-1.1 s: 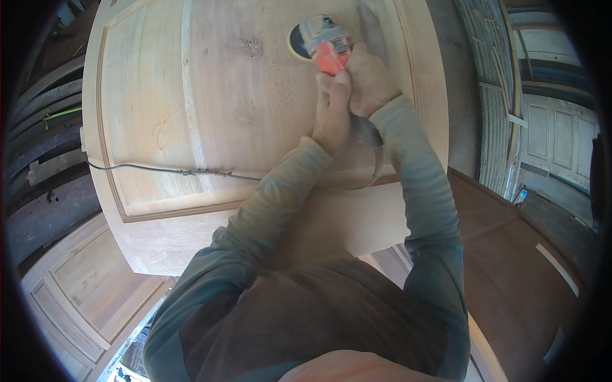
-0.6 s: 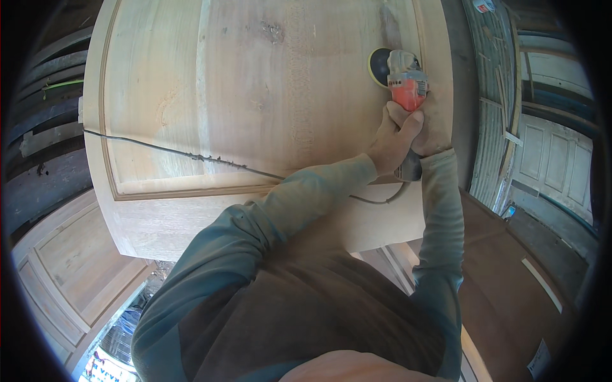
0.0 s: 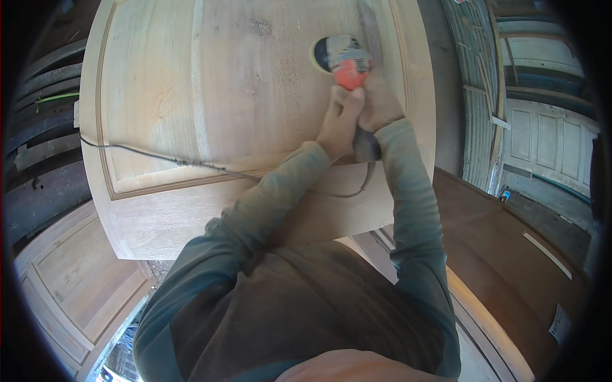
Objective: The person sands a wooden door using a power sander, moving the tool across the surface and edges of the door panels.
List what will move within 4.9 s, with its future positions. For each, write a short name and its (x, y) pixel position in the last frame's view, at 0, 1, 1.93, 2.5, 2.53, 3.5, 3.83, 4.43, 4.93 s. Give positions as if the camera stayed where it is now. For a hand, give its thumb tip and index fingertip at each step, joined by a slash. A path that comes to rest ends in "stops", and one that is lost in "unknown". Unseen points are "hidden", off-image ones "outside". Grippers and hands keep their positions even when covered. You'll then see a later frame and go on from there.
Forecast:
orange and grey corded power sander: (353, 88) (373, 125) (375, 144) (379, 105) (378, 99) (392, 105) (388, 48) (379, 4) outside
left hand: (354, 93)/(359, 91) (378, 131)/(381, 126) (378, 152)/(385, 154) (388, 112)/(388, 112) (387, 102)/(388, 104) (399, 109)/(400, 114) (396, 44)/(393, 56) outside outside
right hand: (335, 91)/(357, 74) (358, 123)/(382, 116) (375, 138)/(374, 140) (373, 101)/(368, 93) (367, 93)/(366, 86) (380, 94)/(385, 89) (376, 37)/(379, 41) outside outside

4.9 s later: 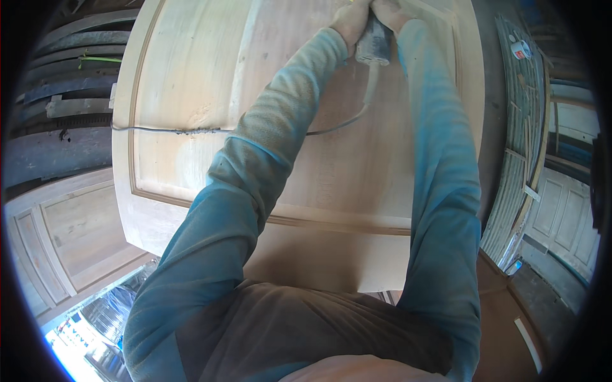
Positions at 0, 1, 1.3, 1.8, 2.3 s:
orange and grey corded power sander: (372, 17) (266, 70) (225, 130) (400, 122) (299, 186)
left hand: outside (259, 123)/(257, 95) (211, 232)/(199, 204) (133, 218)/(119, 202) (127, 108)/(118, 106)
right hand: outside (246, 75)/(251, 62) (212, 136)/(221, 118) (376, 103)/(385, 99) (287, 177)/(304, 166)

